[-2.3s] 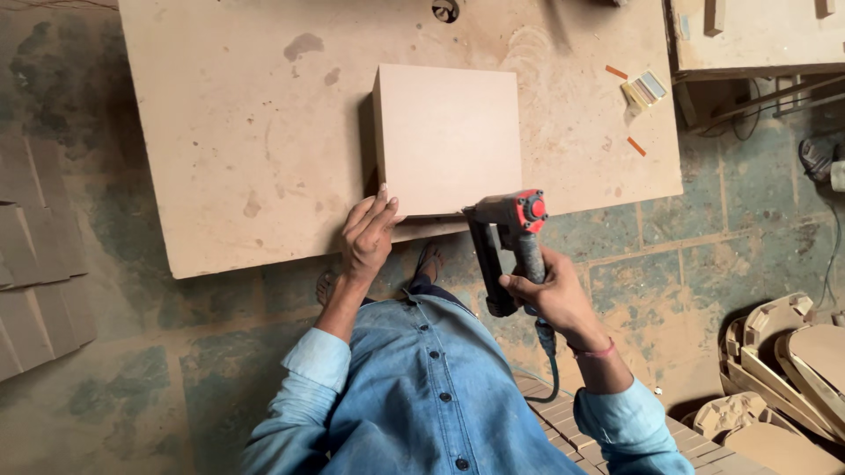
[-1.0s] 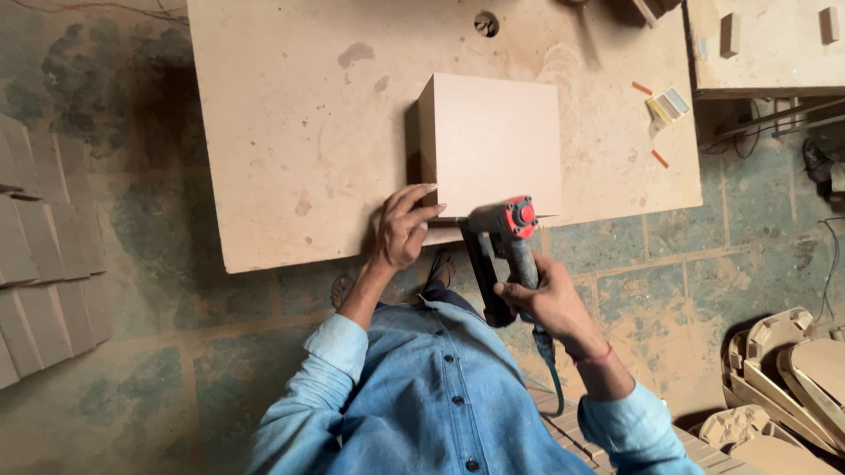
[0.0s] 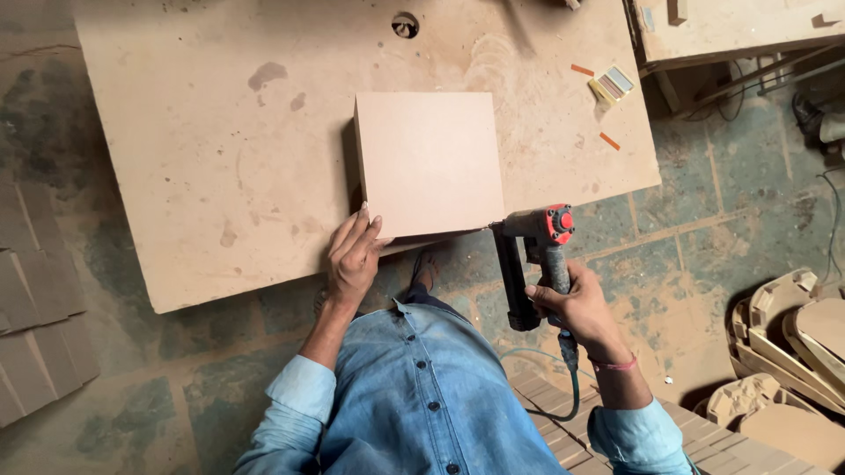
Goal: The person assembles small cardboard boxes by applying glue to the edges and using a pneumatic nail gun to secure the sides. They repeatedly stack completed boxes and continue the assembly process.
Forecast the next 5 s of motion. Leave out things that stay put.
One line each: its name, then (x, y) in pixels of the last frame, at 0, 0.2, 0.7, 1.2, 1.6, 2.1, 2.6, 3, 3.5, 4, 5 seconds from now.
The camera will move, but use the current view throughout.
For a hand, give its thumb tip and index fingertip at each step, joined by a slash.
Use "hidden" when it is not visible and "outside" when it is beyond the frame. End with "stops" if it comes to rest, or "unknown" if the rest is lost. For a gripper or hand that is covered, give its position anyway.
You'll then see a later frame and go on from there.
pneumatic nail gun: (536, 257) (533, 256) (509, 255) (479, 259) (547, 221) (538, 196) (528, 200) (530, 197) (531, 197) (534, 199) (536, 182)
orange strip of nails: (610, 140) (610, 140) (610, 140) (610, 140) (610, 140) (610, 140) (589, 142) (607, 173) (561, 170) (522, 167) hidden
left hand: (384, 238)/(375, 218) (382, 234)/(375, 213) (382, 235)/(378, 215) (380, 236)/(378, 217) (502, 266)/(497, 274) (519, 256)/(499, 260) (513, 268)/(486, 264) (515, 264)/(490, 260) (523, 264)/(493, 259) (523, 265)/(504, 273) (523, 210)/(496, 203)
right hand: (528, 288)/(537, 282) (524, 285)/(536, 281) (503, 287)/(516, 286) (481, 296)/(483, 277) (550, 245)/(539, 223) (582, 169)/(582, 177) (591, 150)/(593, 149) (610, 178)/(607, 173) (562, 188)/(555, 174) (540, 179)/(530, 163) (550, 174)/(547, 125)

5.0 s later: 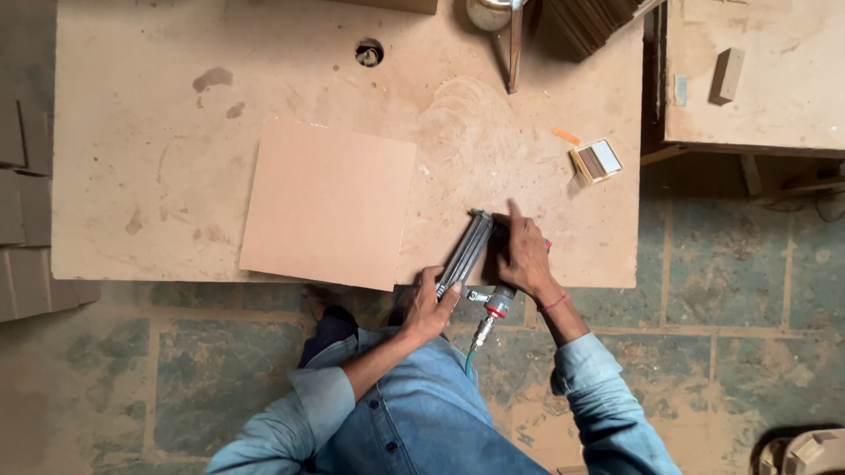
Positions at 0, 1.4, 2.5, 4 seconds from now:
pneumatic nail gun: (486, 257) (315, 341) (220, 326) (325, 345)
left hand: (459, 285)/(441, 267) (283, 269)/(275, 246) (275, 267)/(275, 247) (273, 270)/(261, 237)
right hand: (506, 252)/(510, 198) (341, 372)/(358, 364) (263, 364)/(288, 334) (351, 377)/(375, 347)

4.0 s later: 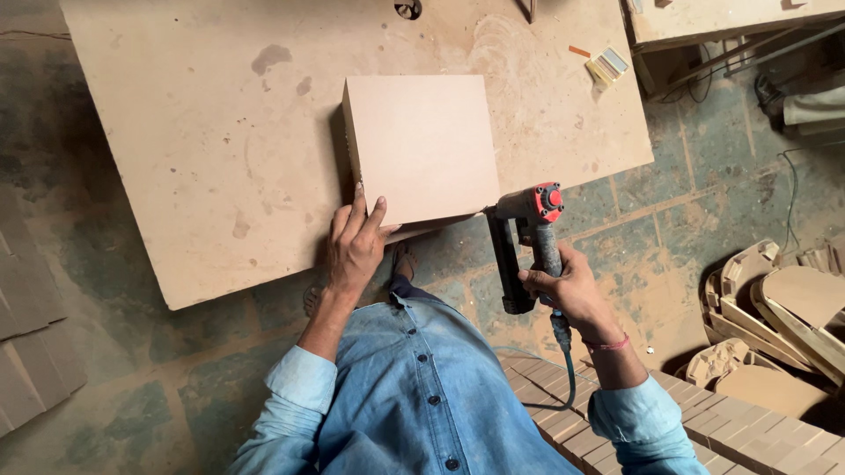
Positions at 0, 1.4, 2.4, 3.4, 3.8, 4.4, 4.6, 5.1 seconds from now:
closed square cardboard box: (420, 149) (422, 145) (412, 172) outside outside outside outside outside
pneumatic nail gun: (527, 240) (408, 258) (558, 107) (560, 73) stops
left hand: (395, 226)/(385, 194) (355, 244)/(383, 204) (366, 207)/(339, 187) outside outside outside outside outside
right hand: (523, 277)/(525, 250) (433, 291)/(430, 255) (554, 117)/(543, 117) (492, 55)/(456, 60) (483, 136)/(466, 137) outside outside outside

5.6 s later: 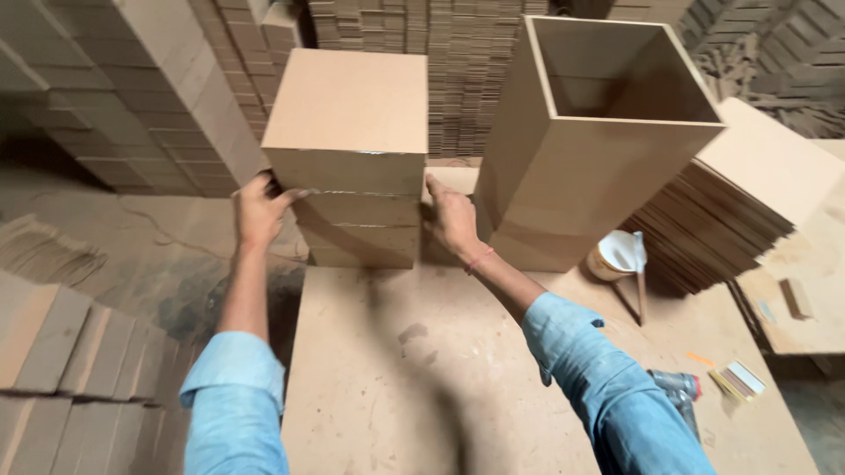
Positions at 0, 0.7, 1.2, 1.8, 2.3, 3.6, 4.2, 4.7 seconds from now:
closed square cardboard box: (350, 116) (361, 144) stops
open square box frame: (618, 86) (629, 142) (476, 401) (476, 437) (477, 433) (492, 425) (497, 432) (504, 429)
wooden glue spreader stick: (640, 277) (640, 277) (640, 278) (636, 268) (624, 269) (577, 395) outside outside
left hand: (310, 181)/(295, 165) (412, 339)/(408, 310) (448, 449)/(427, 414) (431, 448)/(416, 434) (426, 447)/(413, 434) (437, 427)/(428, 429) (431, 439)/(422, 424) (428, 437)/(465, 406)
right hand: (425, 217)/(425, 171) (606, 234)/(634, 235) (639, 315)/(640, 307) (640, 271)/(638, 252) (644, 283)/(632, 277) (613, 406)/(582, 387) outside outside

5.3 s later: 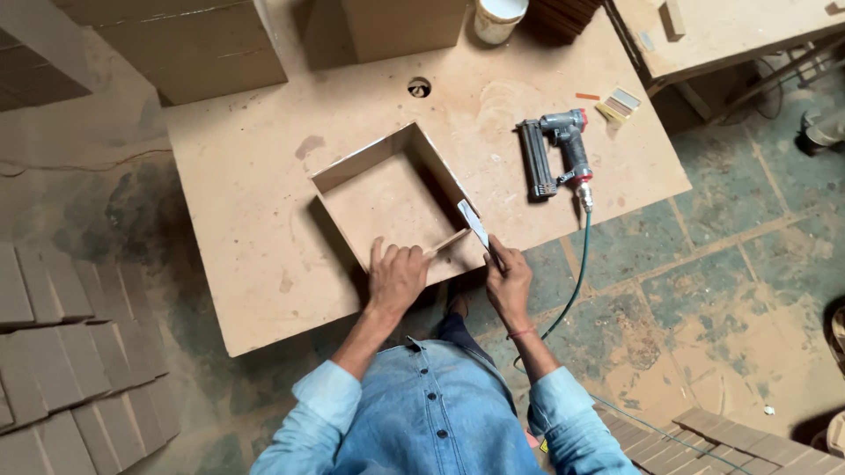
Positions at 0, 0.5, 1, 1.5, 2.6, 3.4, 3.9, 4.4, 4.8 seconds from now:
open square box frame: (393, 205) (397, 205) (431, 211) (432, 207) (431, 201) (410, 160) (418, 184) (435, 235) (435, 235)
wooden glue spreader stick: (481, 232) (460, 259) (510, 251) (487, 272) (533, 72) (518, 38) stops
flat square cardboard panel: outside outside outside outside outside outside outside (435, 165) (424, 170)
left hand: (427, 255)/(417, 255) (334, 238)/(353, 205) (439, 269)/(432, 266) (339, 272)/(327, 260) (417, 279)/(418, 262) unknown
right hand: (489, 258)/(492, 240) (472, 287)/(465, 258) (514, 278)/(522, 258) (479, 302)/(480, 281) (536, 84)/(530, 89) outside (606, 77)/(623, 53) (490, 173)/(495, 146) (470, 166)/(472, 144)

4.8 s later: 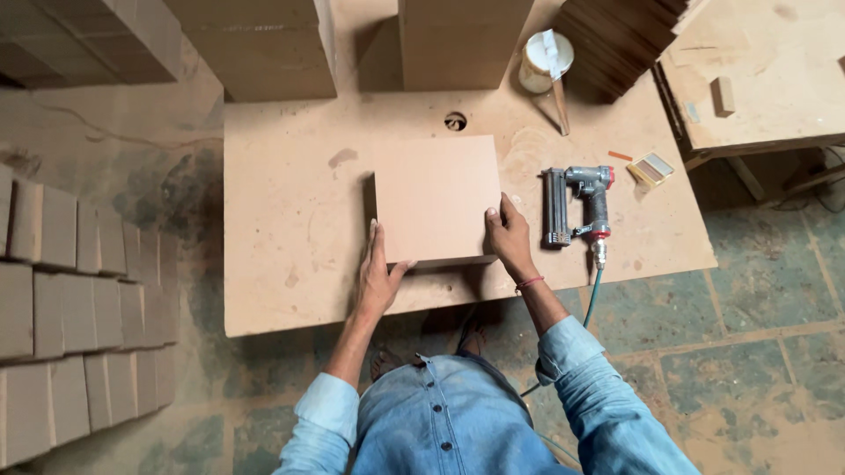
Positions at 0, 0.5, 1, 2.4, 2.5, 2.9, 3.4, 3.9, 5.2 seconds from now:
pneumatic nail gun: (577, 201) (577, 201) (577, 201) (571, 264) (555, 274) (530, 281) (488, 283) (470, 283) (465, 301)
open square box frame: (442, 263) (442, 263) (443, 264) (440, 267) (441, 267) (377, 205) (378, 200) (378, 198) (386, 242)
left hand: (410, 260)/(376, 221) (410, 263)/(380, 226) (408, 268)/(381, 230) (408, 272)/(388, 237) (410, 272)/(390, 236) (414, 272)/(393, 237) (404, 271)/(393, 247) (400, 269)/(397, 258) (381, 185)/(401, 153)
right hand: (487, 203)/(493, 183) (485, 212)/(492, 195) (499, 257)/(501, 235) (569, 277)/(571, 273) (555, 291)/(561, 288) (528, 301)/(536, 292) (488, 309)/(495, 296) (470, 310)/(479, 295) (463, 319)/(474, 319)

